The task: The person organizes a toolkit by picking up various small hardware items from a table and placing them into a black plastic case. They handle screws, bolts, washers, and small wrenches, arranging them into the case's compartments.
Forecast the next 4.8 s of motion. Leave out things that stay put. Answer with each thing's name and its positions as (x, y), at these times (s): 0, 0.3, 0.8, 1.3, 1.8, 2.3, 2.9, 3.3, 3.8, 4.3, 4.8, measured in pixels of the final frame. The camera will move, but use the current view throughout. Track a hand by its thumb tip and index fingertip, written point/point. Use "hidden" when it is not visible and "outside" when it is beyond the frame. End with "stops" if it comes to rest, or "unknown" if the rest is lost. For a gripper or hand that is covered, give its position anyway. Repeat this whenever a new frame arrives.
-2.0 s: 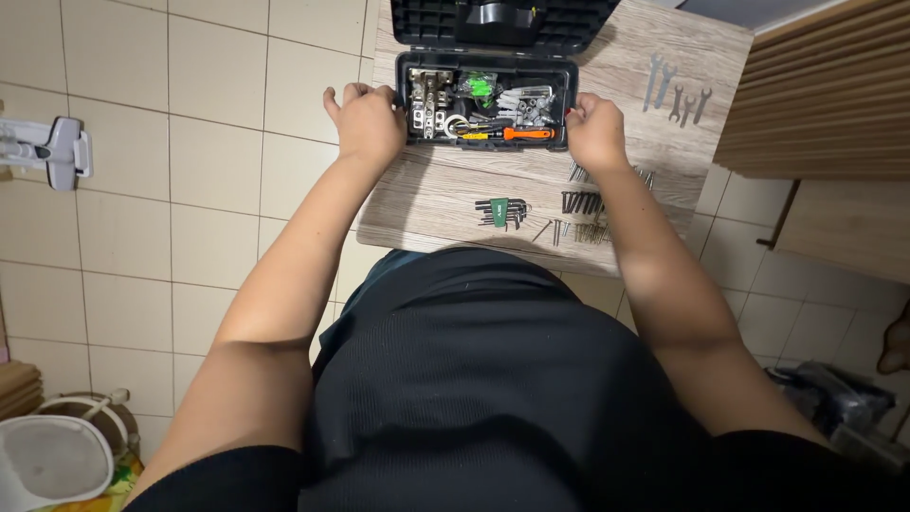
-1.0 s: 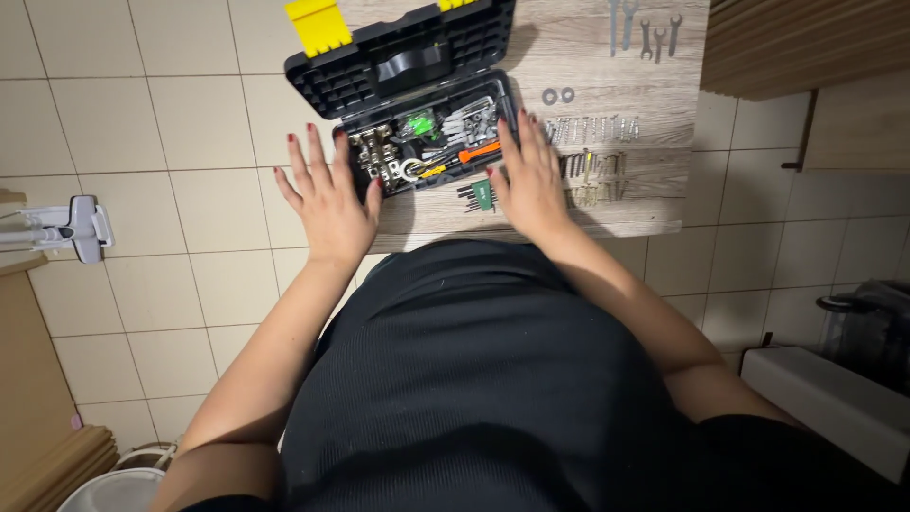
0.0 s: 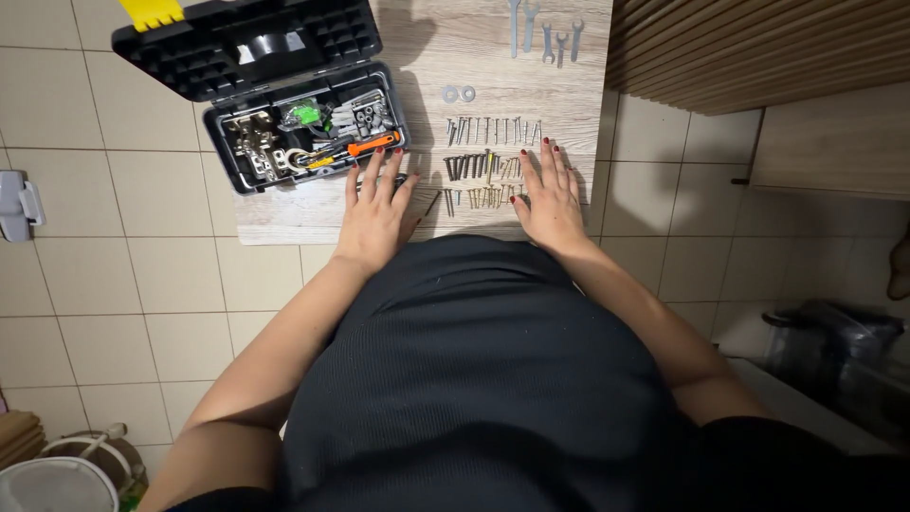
small silver screw: (459, 198) (459, 198) hidden hidden hidden hidden hidden hidden (398, 173) hidden hidden
left hand: (417, 219)/(414, 176) (416, 217)/(422, 199) (437, 208)/(435, 204) (433, 211)/(432, 203) (439, 214)/(440, 192) (429, 211)/(426, 194) (393, 206)/(391, 192) (383, 201)/(381, 188) (380, 183)/(377, 173) (332, 130)/(333, 126) (345, 127)/(360, 112)
right hand: (513, 200)/(525, 154) (518, 204)/(526, 157) (467, 216)/(466, 191) (465, 208)/(469, 195) (462, 200)/(469, 197) (458, 187)/(464, 187) (436, 180)/(430, 169) (414, 169)/(405, 167) (396, 179)/(393, 168) (409, 182)/(405, 145) (431, 194)/(435, 153)

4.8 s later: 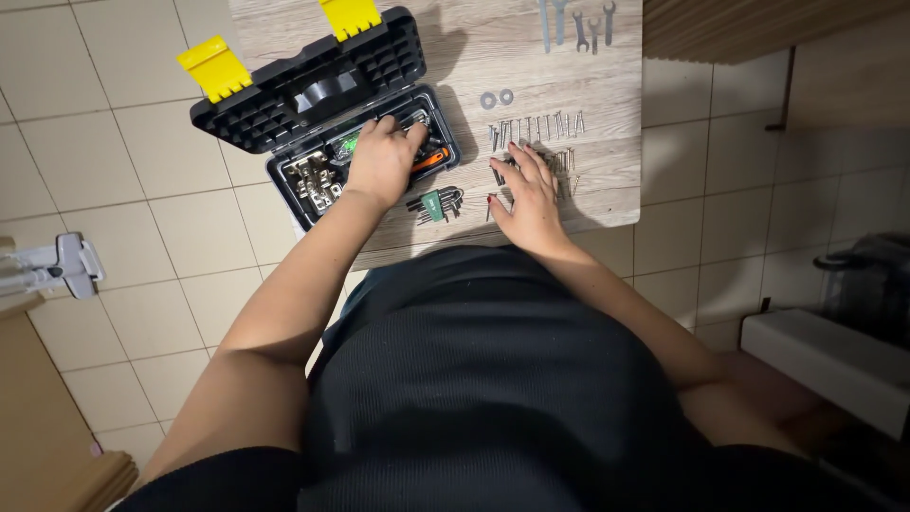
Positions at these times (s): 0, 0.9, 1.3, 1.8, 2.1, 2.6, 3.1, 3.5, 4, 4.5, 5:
long brass bolt: hidden (545, 157) hidden hidden hidden (576, 145) (513, 167) (465, 178) hidden hidden hidden
left hand: (404, 151)/(416, 136) (484, 200)/(486, 182) (500, 208)/(494, 195) (508, 209)/(505, 192) (509, 210)/(506, 194) (508, 209)/(505, 196) (509, 194)/(500, 177) (456, 190)/(453, 183) (385, 156)/(388, 156) (380, 158)/(386, 154) (402, 155)/(400, 151)
right hand: (493, 201)/(494, 161) (569, 201)/(569, 175) (560, 171)/(558, 148) (569, 161)/(570, 129) (569, 160)/(571, 128) (564, 153)/(570, 140) (524, 163)/(520, 151) (474, 181)/(469, 165) (474, 193)/(466, 166) (487, 200)/(485, 173) (506, 200)/(502, 172)

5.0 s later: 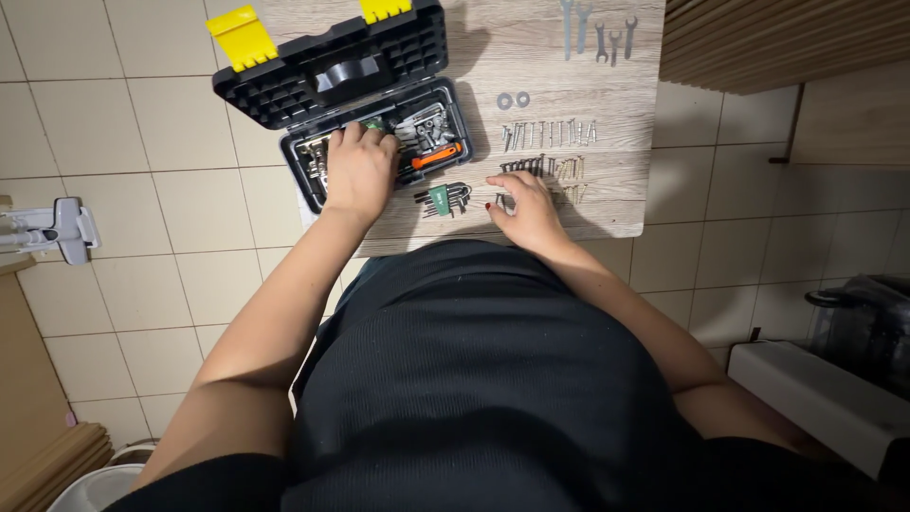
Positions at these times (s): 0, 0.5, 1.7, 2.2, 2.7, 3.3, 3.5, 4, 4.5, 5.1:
long dark screw: (552, 162) (552, 162) (576, 153) (500, 177) (406, 140) hidden hidden hidden hidden hidden
black screw: (573, 157) (573, 157) (573, 157) (573, 157) (573, 157) (573, 157) (573, 157) (573, 157) (573, 157) (598, 154)
left hand: (391, 155)/(389, 150) (481, 202)/(486, 188) (497, 210)/(499, 197) (494, 196)/(488, 189) (415, 167)/(414, 160) (384, 144)/(388, 141) (385, 141)/(391, 140) (408, 143)/(404, 132) (498, 191)/(508, 172) (521, 211)/(519, 200)
right hand: (492, 209)/(490, 181) (562, 185)/(564, 160) (567, 164)/(572, 154) (501, 185)/(509, 175) (479, 195)/(482, 180) (493, 198)/(498, 168) (494, 200)/(498, 169) (517, 190)/(523, 157) (567, 176)/(569, 146) (572, 172)/(575, 151)

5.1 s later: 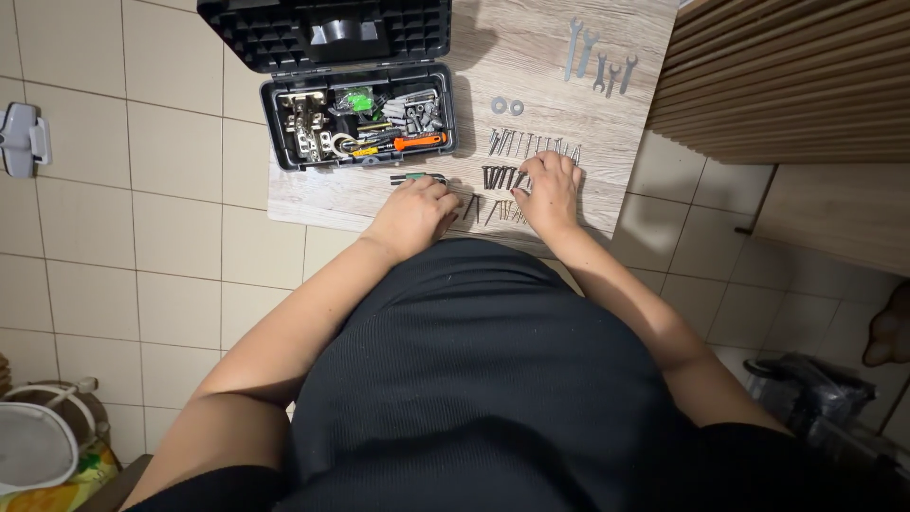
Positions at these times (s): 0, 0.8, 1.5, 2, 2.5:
black screw: (519, 179) (460, 192) hidden hidden hidden
left hand: (450, 218)/(451, 207) (449, 209)/(447, 194) (360, 136)/(361, 128) (353, 120)/(359, 118) (350, 120)/(361, 111)
right hand: (516, 192)/(522, 173) (462, 200)/(472, 189) (448, 209)/(458, 188) (459, 217)/(471, 199) (460, 217)/(473, 200)

